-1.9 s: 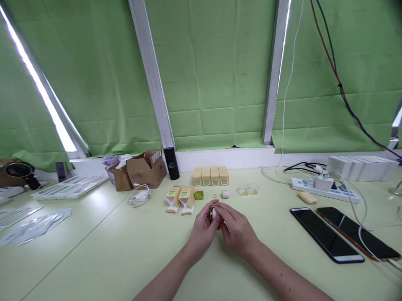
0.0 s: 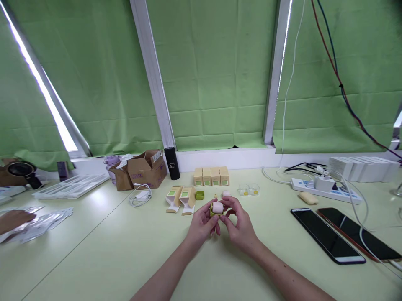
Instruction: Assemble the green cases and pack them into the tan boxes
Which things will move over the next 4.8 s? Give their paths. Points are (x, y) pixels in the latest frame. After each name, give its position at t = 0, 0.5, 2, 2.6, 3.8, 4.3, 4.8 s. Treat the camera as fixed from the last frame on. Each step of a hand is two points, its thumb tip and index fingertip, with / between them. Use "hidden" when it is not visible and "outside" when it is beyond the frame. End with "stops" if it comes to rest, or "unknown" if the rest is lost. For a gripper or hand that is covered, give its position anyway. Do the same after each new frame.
green lid with white insert: (217, 209) (219, 207) (212, 204) (211, 203) (203, 199) (202, 199) (206, 201)
clear case base with yellow print: (254, 190) (254, 190) (254, 190) (253, 191) (223, 206) (217, 215) (218, 213)
left hand: (220, 215)/(219, 201) (214, 215)/(212, 198) (210, 203)/(213, 209) (209, 202)/(211, 207) (200, 199)/(204, 203) (201, 200)/(205, 203) (205, 202)/(205, 204)
right hand: (222, 215)/(222, 201) (227, 204)/(223, 202) (233, 199)/(237, 206) (258, 197)/(256, 189) (229, 203)/(226, 198) (219, 223)/(219, 202) (218, 216)/(223, 201)

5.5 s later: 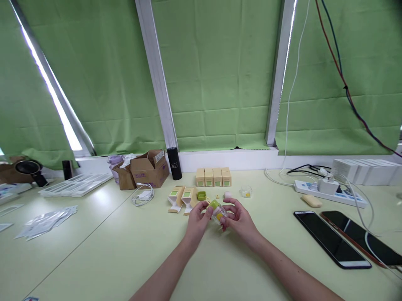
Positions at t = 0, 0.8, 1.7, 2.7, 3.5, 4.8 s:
left hand: (213, 206)/(212, 208) (216, 209)/(214, 208) (216, 210)/(214, 207) (214, 210)/(210, 200) (218, 212)/(214, 204) (219, 219)/(216, 204)
right hand: (220, 218)/(224, 203) (219, 218)/(225, 202) (221, 218)/(223, 202) (233, 208)/(235, 200) (222, 215)/(222, 202) (222, 219)/(224, 201)

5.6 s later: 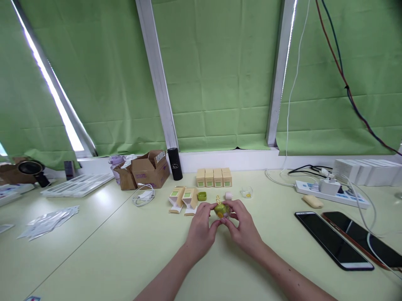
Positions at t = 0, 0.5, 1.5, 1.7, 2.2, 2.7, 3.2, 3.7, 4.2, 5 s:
green lid with white insert: (220, 209) (226, 209) (228, 212) stops
clear case base with yellow print: (223, 214) (227, 215) (227, 220) (227, 220) (228, 221) (228, 221) (228, 221) (228, 221) (228, 221) hidden
tan box with green label: (190, 199) (190, 199) (190, 194) (189, 190) (219, 187) (232, 198) (221, 216) (223, 215) (209, 200) (216, 205)
left hand: (217, 219)/(218, 207) (213, 214)/(212, 205) (193, 208)/(198, 203) (194, 206)/(199, 198) (213, 218)/(224, 204) (218, 232)/(228, 232) (209, 218)/(214, 207) (209, 219)/(217, 218) (208, 211)/(197, 192) (210, 206)/(202, 201)
right hand: (226, 218)/(221, 205) (228, 218)/(226, 202) (229, 214)/(231, 197) (230, 211)/(231, 196) (228, 205)/(232, 193) (235, 205)/(234, 198) (226, 225)/(224, 212) (236, 211)/(234, 197) (234, 212)/(231, 198) (231, 218)/(220, 207)

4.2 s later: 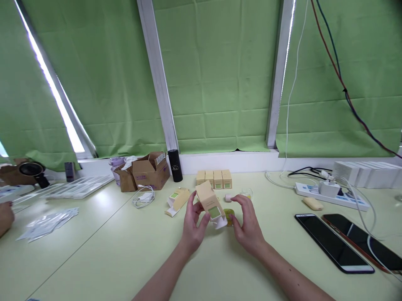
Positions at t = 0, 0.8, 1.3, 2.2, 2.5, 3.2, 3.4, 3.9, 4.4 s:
tan box with green label: (209, 201) (217, 207) (220, 205) (218, 205) (218, 205) (219, 204) (219, 204) (222, 204) (219, 206)
left hand: (208, 213)/(198, 194) (210, 208)/(202, 203) (210, 211)/(204, 199) (215, 216)/(214, 205) (215, 215)/(214, 205) (216, 216)/(215, 207) (217, 219)/(215, 207) (226, 235)/(217, 200) (220, 223)/(215, 202)
right hand: (234, 214)/(231, 200) (232, 220)/(220, 209) (231, 217)/(222, 205) stops

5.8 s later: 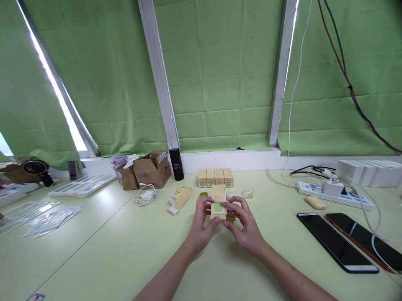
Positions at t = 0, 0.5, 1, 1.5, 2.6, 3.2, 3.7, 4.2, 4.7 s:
tan box with green label: (219, 205) (219, 203) (219, 203) (219, 202) (219, 197) (210, 201) (211, 210) (217, 217) (218, 217)
left hand: (219, 217)/(214, 204) (219, 217)/(217, 201) (219, 215)/(217, 202) (218, 214)/(217, 204) (217, 213)/(212, 197) (214, 207)/(207, 200) (211, 215)/(208, 203) (216, 223)/(213, 208) (215, 213)/(216, 217)
right hand: (226, 220)/(222, 205) (227, 216)/(223, 202) (228, 215)/(223, 203) (228, 215)/(222, 205) (226, 220)/(220, 202) (227, 230)/(215, 209) (234, 221)/(227, 204) (238, 217)/(234, 207) (238, 217)/(234, 207)

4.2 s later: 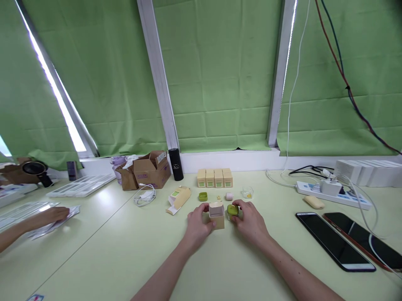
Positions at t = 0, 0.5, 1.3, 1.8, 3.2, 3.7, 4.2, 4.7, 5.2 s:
green lid with white insert: (232, 210) (232, 210) (232, 210) (237, 202) (224, 210) (222, 217) (221, 219) stops
clear case base with yellow print: (232, 217) (232, 216) (232, 216) (235, 209) (223, 218) (221, 224) hidden hidden hidden
tan box with green label: (217, 217) (217, 217) (218, 222) (220, 225) (223, 228) stops
left hand: (215, 223)/(212, 208) (214, 212)/(215, 217) (212, 212)/(213, 202) (211, 217)/(214, 199) (210, 223)/(215, 200) stops
right hand: (237, 217)/(233, 207) (237, 217)/(233, 207) (238, 218)/(233, 208) (238, 209)/(236, 199) (229, 219)/(224, 208) (227, 225)/(222, 220) (226, 216)/(223, 221) (224, 216)/(222, 223) (229, 212)/(224, 216)

